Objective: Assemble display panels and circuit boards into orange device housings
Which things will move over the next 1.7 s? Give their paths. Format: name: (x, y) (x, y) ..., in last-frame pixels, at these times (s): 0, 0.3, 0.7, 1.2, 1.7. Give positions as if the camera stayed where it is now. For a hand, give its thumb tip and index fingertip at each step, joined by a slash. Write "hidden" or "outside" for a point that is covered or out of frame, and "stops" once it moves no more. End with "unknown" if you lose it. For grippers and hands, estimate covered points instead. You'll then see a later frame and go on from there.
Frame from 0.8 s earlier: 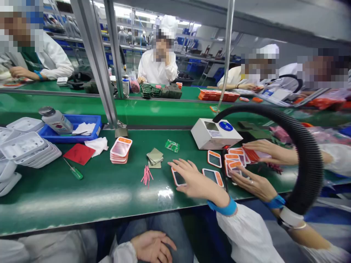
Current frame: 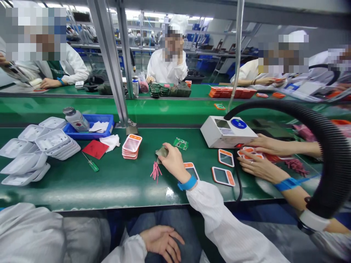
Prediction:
square display panel: (162, 152) (163, 153) (163, 154) (158, 162) (150, 167)
left hand: (175, 227)/(183, 247) (176, 239)/(180, 242) (179, 235)/(183, 234) (169, 189)/(174, 189) (142, 180)/(141, 163)
right hand: (158, 151)/(161, 145) (162, 150)/(165, 145) (165, 147)/(168, 144) (165, 150)/(171, 140) (151, 172)/(149, 156)

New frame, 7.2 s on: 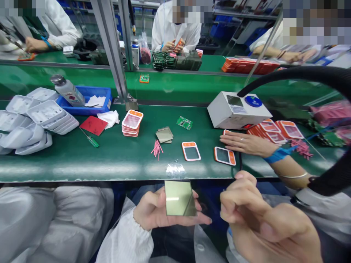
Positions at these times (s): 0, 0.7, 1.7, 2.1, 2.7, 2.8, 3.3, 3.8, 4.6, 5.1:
orange device housing: (191, 151) (191, 151) (191, 151) (191, 151) (191, 151) (194, 151) (198, 145) (186, 174) (173, 185) (178, 190)
square display panel: (180, 198) (125, 173) (153, 191) (181, 211) (226, 201) (231, 207) (231, 217) (229, 213) (225, 207) (233, 206)
clear protective film: (208, 201) (174, 167) stops
left hand: (164, 199)/(197, 197) (114, 172)/(129, 164) (139, 199)/(166, 184) (164, 224)/(190, 205) (198, 181)/(199, 173) (198, 161)/(199, 147) (207, 143)/(198, 131) (173, 184)/(189, 148) (162, 166)/(173, 164) (172, 168)/(187, 168)
right hand: (226, 199)/(253, 223) (182, 163)/(191, 161) (181, 170)/(185, 165) (195, 249)/(183, 174) (241, 225)/(218, 176) (252, 232)/(223, 180) (256, 252)/(220, 190) unknown

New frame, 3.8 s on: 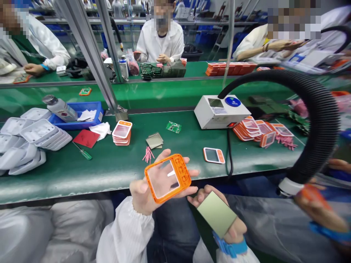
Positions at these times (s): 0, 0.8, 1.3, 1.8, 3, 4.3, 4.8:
orange device housing: (167, 178) (160, 190) (167, 194) (181, 203) (212, 212) (264, 218) (232, 210)
square display panel: (213, 212) (210, 206) (217, 204) (258, 210) (262, 208) (292, 236) (297, 245)
left hand: (150, 188)/(168, 153) (148, 172)/(156, 170) (160, 173)/(173, 172) (180, 183)/(191, 185) (213, 194)/(219, 201) (267, 200)/(276, 208) (241, 196)/(246, 201)

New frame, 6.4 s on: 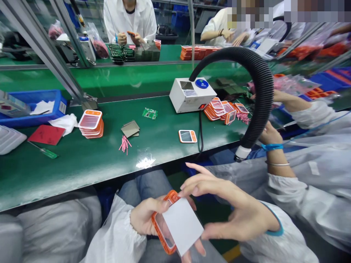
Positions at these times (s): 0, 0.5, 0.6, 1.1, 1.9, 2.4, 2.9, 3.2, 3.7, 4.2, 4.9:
orange device housing: (167, 223) (175, 238) (176, 241) (181, 243) (178, 237) (175, 230) (175, 230) (177, 229) (180, 225) (181, 219) (180, 215)
square display panel: (183, 226) (190, 227) (187, 226) (188, 227) (185, 222) (184, 219) (188, 211) (184, 216) (182, 220) (180, 217) (178, 216)
left hand: (167, 202)/(189, 207) (171, 186)/(207, 229) (173, 187)/(209, 235) (174, 187)/(207, 226) (174, 185)/(204, 224) (173, 183)/(201, 228) (175, 185)/(202, 230) (176, 185)/(199, 222) (178, 181)/(200, 213) (178, 180)/(200, 212) (175, 175)/(193, 204)
right hand: (205, 237)/(194, 196) (211, 234)/(191, 198) (209, 235)/(188, 200) (209, 238)/(188, 200) (205, 235)/(185, 199) (206, 233)/(188, 197) (205, 220)/(191, 194) (202, 225)/(186, 197) (201, 232)/(185, 201) (195, 224)/(180, 198) (202, 239)/(176, 202)

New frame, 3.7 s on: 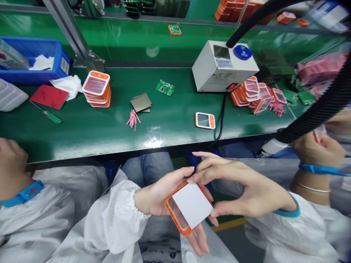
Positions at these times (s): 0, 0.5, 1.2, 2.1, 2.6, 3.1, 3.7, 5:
orange device housing: (186, 207) (189, 203) (189, 199) (148, 170) (138, 165) (137, 171) (145, 185) (146, 186)
square display panel: (192, 205) (189, 202) (187, 200) (148, 173) (138, 169) (137, 175) (144, 190) (145, 192)
pink connector strip: hidden hidden hidden hidden hidden (141, 160) (144, 174) (148, 174)
left hand: (190, 165)/(211, 201) (189, 163)/(212, 200) (189, 158)/(206, 191) (156, 171)/(160, 157) (138, 169)/(152, 151) (134, 197)/(146, 147) (145, 232)/(156, 159) (151, 185)/(155, 162)
right hand: (212, 219)/(199, 188) (206, 211)/(194, 184) (213, 227)/(189, 187) (140, 111)/(137, 115) (129, 114)/(130, 122) (148, 156)/(150, 164) (169, 170)/(155, 181) (169, 179)/(161, 191)

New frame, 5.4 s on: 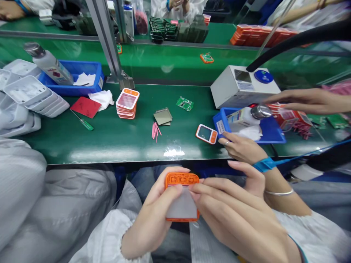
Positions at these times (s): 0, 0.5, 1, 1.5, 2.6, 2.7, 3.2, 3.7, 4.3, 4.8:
orange device housing: (182, 197) (180, 195) (181, 194) (181, 192) (181, 191) (181, 191) (164, 166) (152, 165) (155, 167) (161, 186)
square display panel: (182, 202) (179, 201) (180, 199) (180, 199) (181, 196) (181, 196) (164, 170) (152, 168) (155, 170) (156, 193)
green circuit board: (185, 104) (185, 104) (185, 104) (185, 104) (185, 104) (185, 104) (185, 104) (181, 103) (174, 140) (175, 193)
left hand: (183, 181)/(188, 173) (179, 176)/(189, 173) (173, 172)/(189, 170) (174, 172)/(190, 171) (184, 176)/(185, 169) (183, 176)/(186, 170) (165, 155)/(166, 150) (148, 155)/(156, 151) (152, 154)/(163, 153) (164, 180)/(177, 166)
right hand: (202, 197)/(193, 204) (192, 194)/(186, 203) (191, 188)/(183, 197) (189, 187)/(186, 199) (196, 190)/(199, 207) (195, 193)/(200, 207) (179, 151)/(173, 149) (178, 102)/(181, 96) (176, 149)/(186, 106) (185, 201)/(174, 147)

